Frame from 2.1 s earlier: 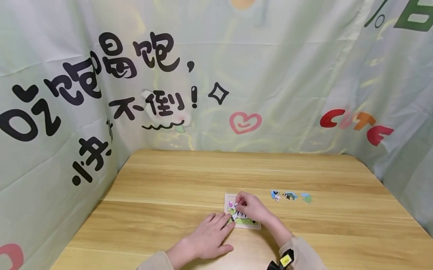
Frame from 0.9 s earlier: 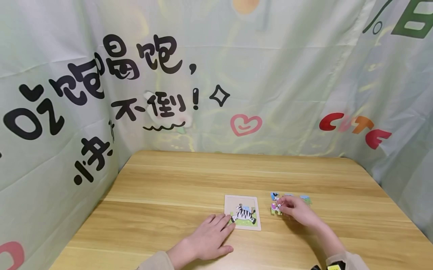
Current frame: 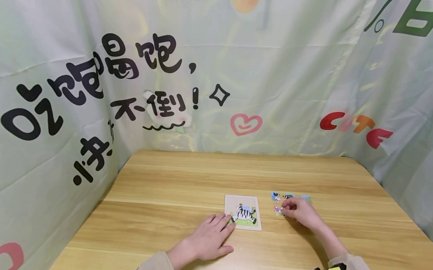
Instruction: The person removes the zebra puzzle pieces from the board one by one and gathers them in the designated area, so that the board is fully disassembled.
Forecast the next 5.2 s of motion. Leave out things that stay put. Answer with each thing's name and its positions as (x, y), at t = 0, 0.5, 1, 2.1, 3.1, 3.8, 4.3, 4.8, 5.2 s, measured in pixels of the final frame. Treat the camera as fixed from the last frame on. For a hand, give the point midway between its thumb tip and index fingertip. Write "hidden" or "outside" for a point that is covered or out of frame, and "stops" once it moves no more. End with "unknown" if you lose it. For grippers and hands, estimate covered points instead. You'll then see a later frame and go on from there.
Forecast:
puzzle piece with striped zebra torso: (242, 213) (242, 213) (242, 213) (242, 212) (242, 210) (242, 209) (243, 210) (244, 209) (251, 208)
right hand: (285, 212) (284, 214) (274, 204) (245, 212) (245, 212) (245, 210) (248, 205) (248, 205) (258, 204)

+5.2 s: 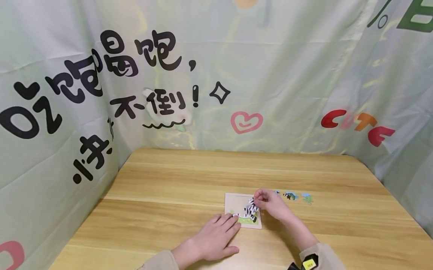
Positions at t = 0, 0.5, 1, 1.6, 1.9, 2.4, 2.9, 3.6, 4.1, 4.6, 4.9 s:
puzzle piece with striped zebra torso: (252, 207) (289, 209) (298, 213) stops
right hand: (258, 202) (293, 205) (302, 209) (302, 207) (300, 209) (297, 213) (299, 213) (275, 202) (256, 209) (257, 214) (257, 214)

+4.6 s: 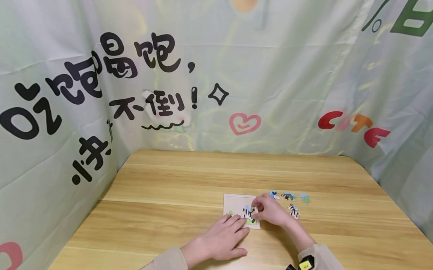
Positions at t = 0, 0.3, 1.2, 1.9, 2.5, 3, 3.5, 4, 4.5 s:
puzzle piece with zebra rump and blue sky: (248, 211) (248, 210) (249, 209) (261, 204) (296, 203) (308, 210) stops
right hand: (256, 214) (256, 214) (255, 209) (267, 204) (302, 203) (315, 210) (316, 211) (316, 212) (298, 199)

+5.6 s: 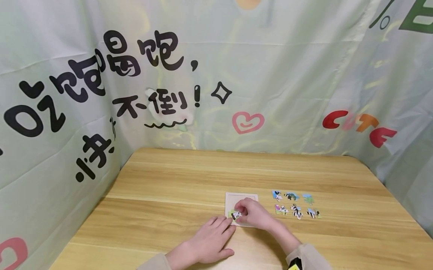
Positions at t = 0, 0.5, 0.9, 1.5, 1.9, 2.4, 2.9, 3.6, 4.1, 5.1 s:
green corner puzzle piece with front hoof: (233, 215) (233, 215) (233, 215) (233, 215) (234, 215) (233, 215) (235, 212) (265, 204) (285, 224) (284, 225)
right hand: (240, 218) (238, 218) (239, 218) (239, 218) (239, 218) (238, 216) (241, 209) (271, 201) (289, 220) (286, 229)

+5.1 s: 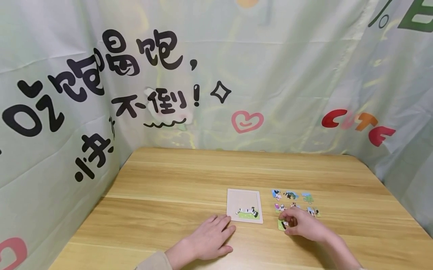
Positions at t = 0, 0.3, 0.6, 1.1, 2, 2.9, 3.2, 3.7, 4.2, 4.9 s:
puzzle piece with zebra belly and grass: (244, 214) (244, 214) (244, 214) (244, 214) (242, 212) (245, 209) (248, 206) (275, 206) (301, 220) (301, 226)
right hand: (285, 228) (284, 222) (274, 212) (249, 212) (250, 216) (252, 210) (256, 206) (282, 207) (308, 219) (307, 228)

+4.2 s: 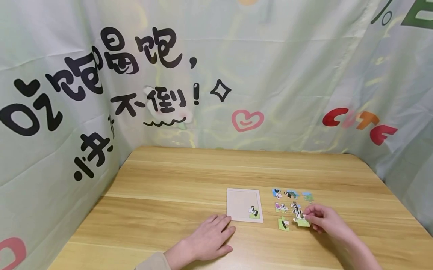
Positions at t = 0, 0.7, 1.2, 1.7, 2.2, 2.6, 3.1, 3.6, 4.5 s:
green corner puzzle piece with hind leg: (254, 213) (254, 213) (254, 213) (254, 213) (254, 213) (254, 212) (254, 213) (259, 211) (318, 221)
right hand: (308, 219) (308, 228) (306, 231) (299, 218) (266, 208) (258, 212) (257, 214) (263, 208) (321, 217)

